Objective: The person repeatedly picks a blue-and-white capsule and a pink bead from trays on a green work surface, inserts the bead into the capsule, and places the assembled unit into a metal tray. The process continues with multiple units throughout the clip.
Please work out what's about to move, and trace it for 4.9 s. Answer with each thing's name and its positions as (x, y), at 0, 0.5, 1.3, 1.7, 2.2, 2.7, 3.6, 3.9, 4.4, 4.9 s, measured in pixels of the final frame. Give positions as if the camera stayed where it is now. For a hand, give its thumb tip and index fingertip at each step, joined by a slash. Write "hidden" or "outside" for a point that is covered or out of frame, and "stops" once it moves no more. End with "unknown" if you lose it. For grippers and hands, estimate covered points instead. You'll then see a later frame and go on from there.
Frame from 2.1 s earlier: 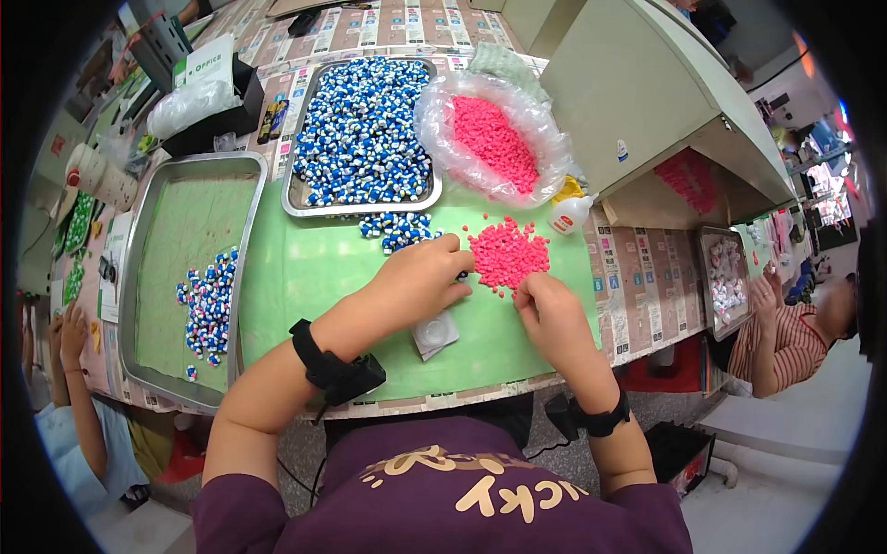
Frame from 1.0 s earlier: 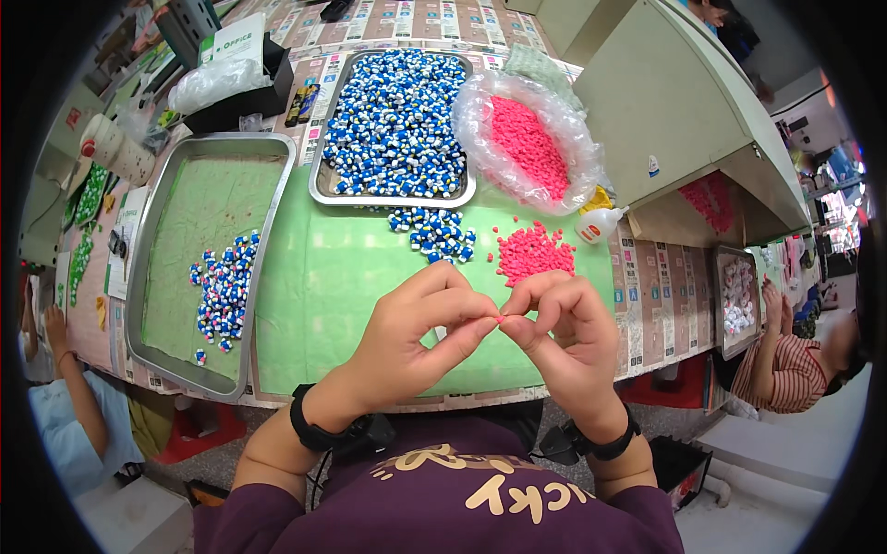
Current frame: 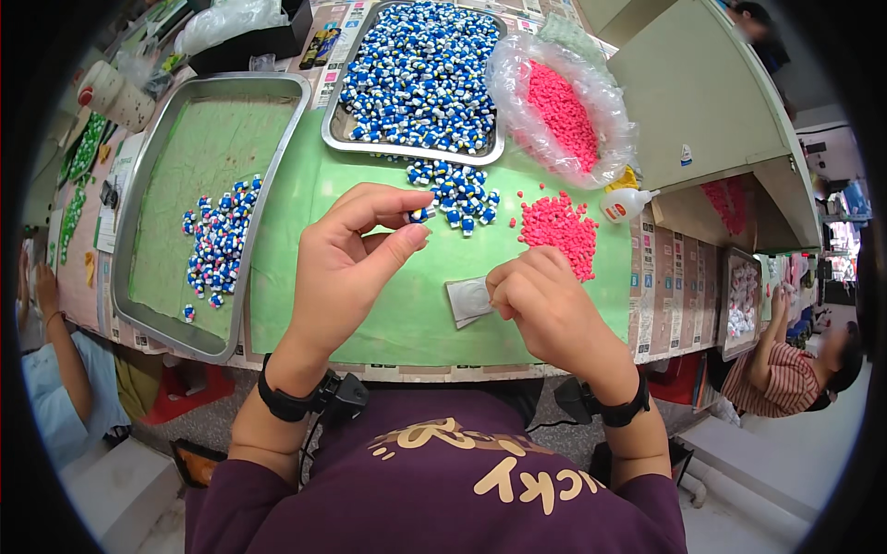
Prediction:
blue-and-white capsule: (420, 213) (469, 231) (505, 245) (350, 196) hidden hidden hidden hidden hidden hidden
small pink bead: (513, 282) (501, 282) (502, 257) hidden hidden hidden hidden hidden hidden hidden
small pink bead: hidden hidden hidden hidden hidden hidden hidden (521, 288) (514, 285) (492, 304)
left hand: (420, 234)/(426, 197) (461, 251)/(462, 214) (496, 269)/(494, 242) (349, 211)/(338, 194) (296, 181)/(287, 163) (460, 233)/(469, 223) (502, 278)/(512, 275) (511, 283)/(516, 288) (504, 282)/(506, 284) (412, 239)/(427, 219)
right hand: (517, 305)/(510, 304) (515, 282)/(542, 292) (508, 256)/(557, 269) (570, 246)/(602, 253) (558, 271)/(562, 269) (557, 271)/(560, 269) (536, 292)/(567, 301) (527, 296)/(560, 308) (525, 296)/(541, 300) (514, 307)/(517, 305)

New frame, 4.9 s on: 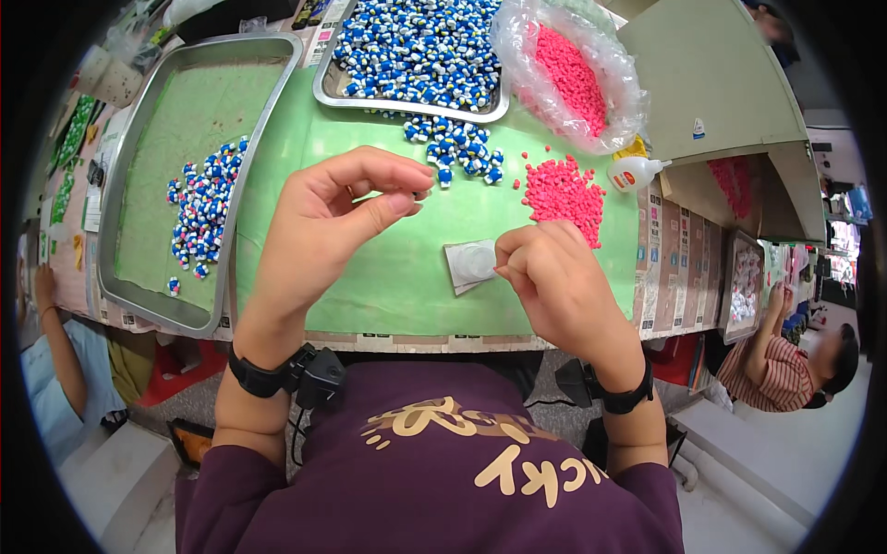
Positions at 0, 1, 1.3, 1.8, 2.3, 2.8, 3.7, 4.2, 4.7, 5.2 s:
blue-and-white capsule: (419, 194) (411, 185) (418, 185) (495, 197) (492, 217) (177, 190) hidden hidden hidden hidden
small pink bead: (495, 270) hidden hidden (508, 215) (494, 230) hidden hidden hidden hidden hidden
blue-and-white capsule: hidden hidden hidden hidden hidden hidden (446, 182) (503, 249) (476, 208) (425, 188)
small pink bead: hidden hidden hidden hidden hidden hidden hidden (525, 266) (510, 238) (509, 228)
left hand: (409, 197)/(426, 176) (402, 198)/(415, 164) (411, 201)/(422, 161) (481, 224)/(474, 183) (481, 242)/(479, 213) (181, 192)/(170, 184) (439, 190)/(440, 177) (514, 259)/(520, 258) (480, 222)/(486, 196) (419, 198)/(430, 167)
right hand: (518, 274)/(521, 272) (500, 265)/(496, 258) (507, 268)/(507, 265) (519, 223)/(563, 236) (508, 222)/(569, 226) (566, 236)/(573, 230) (552, 243)/(562, 241) (531, 267)/(574, 278) (521, 243)/(548, 250) (503, 261)/(502, 260)

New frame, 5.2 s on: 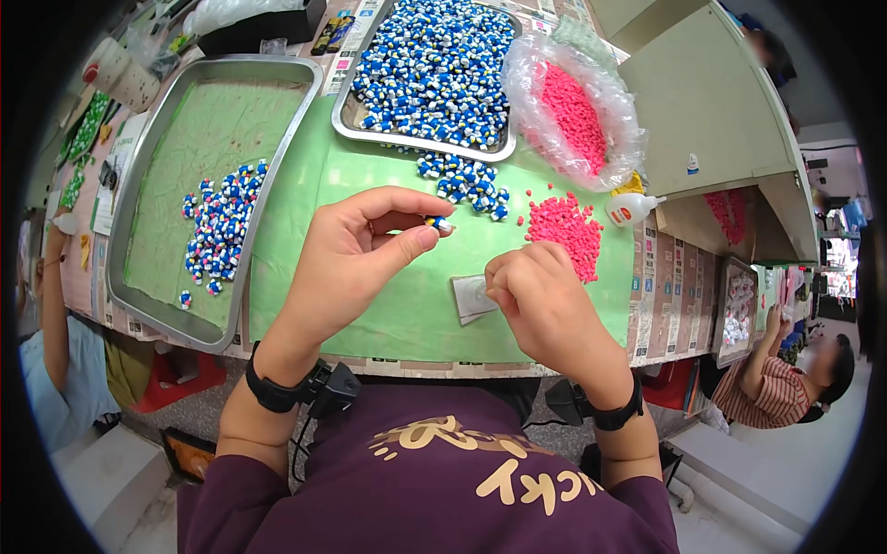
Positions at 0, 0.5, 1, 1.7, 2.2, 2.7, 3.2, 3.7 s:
blue-and-white capsule: (439, 224) (494, 231) (503, 236) (261, 184) hidden hidden hidden hidden
small pink bead: (515, 264) (515, 255) (511, 244) hidden hidden hidden hidden hidden
blue-and-white capsule: hidden hidden hidden hidden hidden hidden (448, 193) (432, 203)
left hand: (433, 234)/(444, 205) (484, 246)/(494, 213) (499, 257)/(496, 222) (267, 190)/(254, 180) (361, 187)/(356, 173) (448, 203)/(451, 185) (436, 205)/(438, 184) (406, 222)/(411, 197)
right hand: (506, 293)/(506, 292) (528, 254)/(572, 263) (523, 243)/(569, 256) (568, 243)/(585, 248) (549, 255)/(550, 254) (552, 263)/(553, 264) (564, 278)/(571, 273) (541, 280)/(542, 275)

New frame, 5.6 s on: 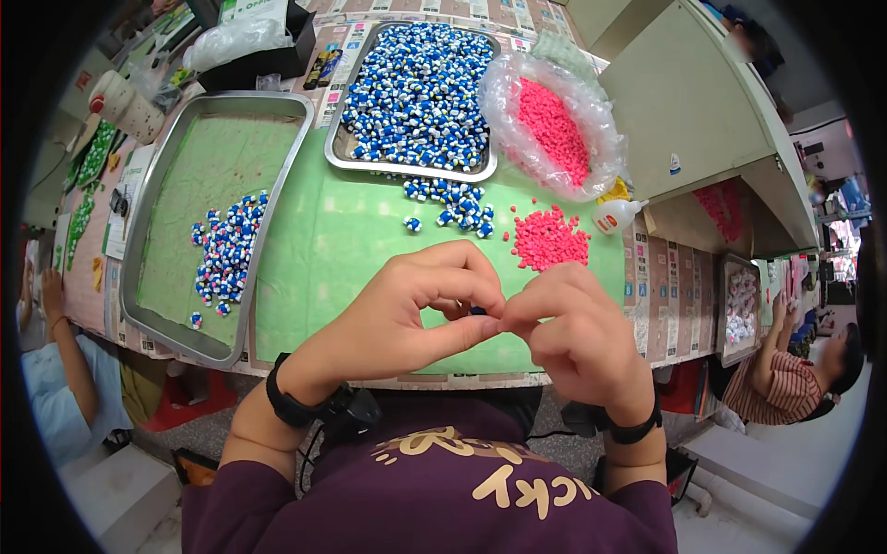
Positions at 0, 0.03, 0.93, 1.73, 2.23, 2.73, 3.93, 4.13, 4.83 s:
blue-and-white capsule: (478, 312) (478, 309) (456, 261) (438, 241) (475, 251) (477, 277) hidden hidden hidden
small pink bead: hidden hidden (511, 287) (481, 301) (484, 265) (483, 285) hidden hidden hidden
left hand: (490, 330)/(497, 322) (489, 327)/(497, 319) (462, 272)/(471, 250) (431, 256)/(440, 224) (469, 274)/(461, 237) (470, 296)/(465, 268) (411, 236)/(411, 224) (413, 244)/(410, 236) (498, 296)/(504, 295)
right hand: (518, 328)/(544, 338) (518, 324)/(545, 334) (520, 293)/(541, 295) (504, 305)/(505, 302) (496, 261)/(529, 277) (494, 278)/(542, 273) (533, 281)/(532, 273) (529, 285)/(527, 278) (518, 298)/(543, 295)

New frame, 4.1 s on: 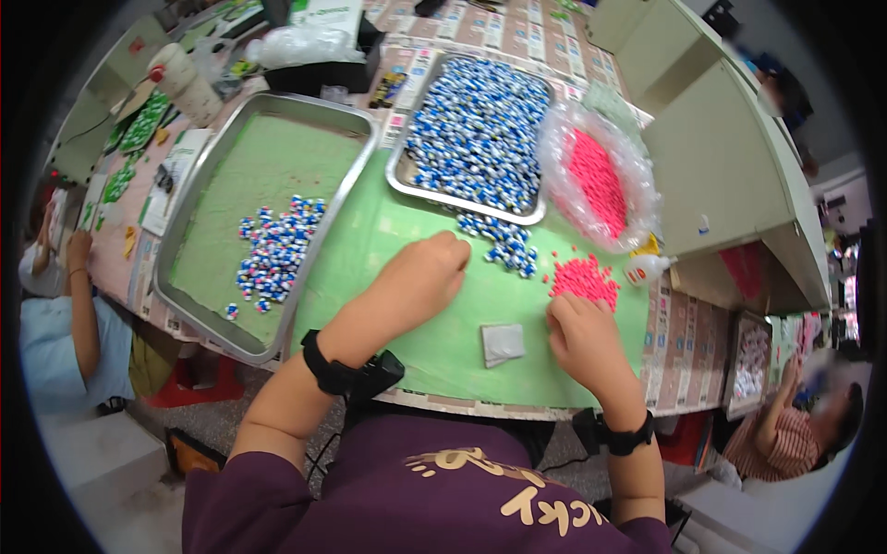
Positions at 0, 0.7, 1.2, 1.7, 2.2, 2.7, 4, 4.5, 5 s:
blue-and-white capsule: hidden hidden hidden (471, 276) (497, 286) (531, 290) hidden hidden hidden
small pink bead: hidden (550, 335) (541, 334) (532, 334) (524, 333) (532, 300) hidden hidden hidden
left hand: (458, 274)/(456, 267) (539, 334)/(543, 333) (535, 341)/(536, 328) (471, 289)/(485, 266) (490, 301)/(501, 274) (520, 311)/(519, 278) (409, 244)/(407, 228) (492, 267)/(495, 250) (517, 304)/(528, 300)
right hand: (559, 326)/(559, 319) (554, 337)/(579, 337) (552, 335)/(587, 327) (533, 338)/(531, 335) (536, 333)/(560, 331) (542, 303)/(580, 310) (554, 288)/(555, 287) (542, 318)/(542, 316) (549, 322)/(573, 327)

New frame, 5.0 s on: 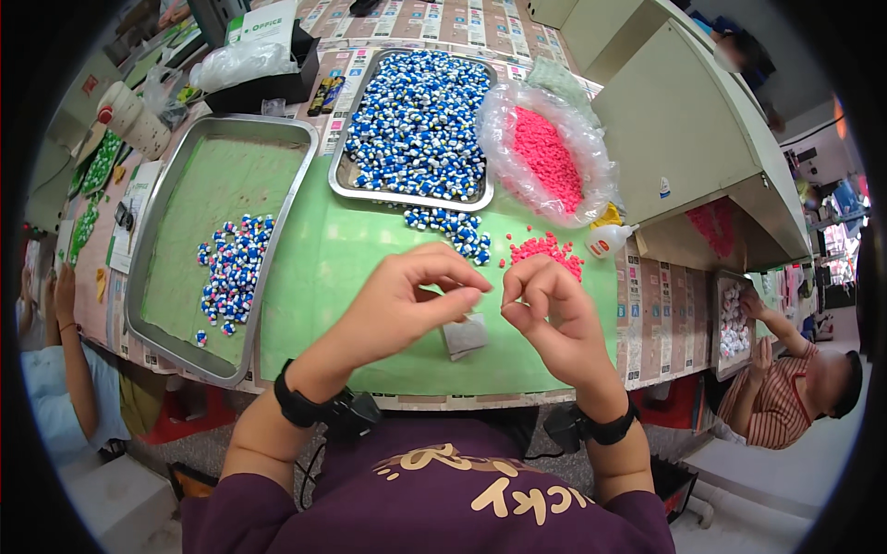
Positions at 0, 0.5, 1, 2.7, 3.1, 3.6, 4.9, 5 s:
blue-and-white capsule: hidden hidden (401, 263) (228, 244) hidden hidden hidden hidden
left hand: (470, 295)/(481, 289) (491, 318)/(493, 324) (406, 273)/(413, 243) (233, 248)/(226, 236) (291, 229)/(284, 206) (464, 260)/(467, 247) (495, 323)/(505, 323) (493, 321)/(503, 321)
right hand: (506, 309)/(532, 311) (509, 320)/(531, 326) (497, 326)/(493, 327) (536, 267)/(543, 265) (510, 260)/(511, 260) (507, 277)/(508, 276) (511, 323)/(541, 322) (510, 325)/(541, 327)

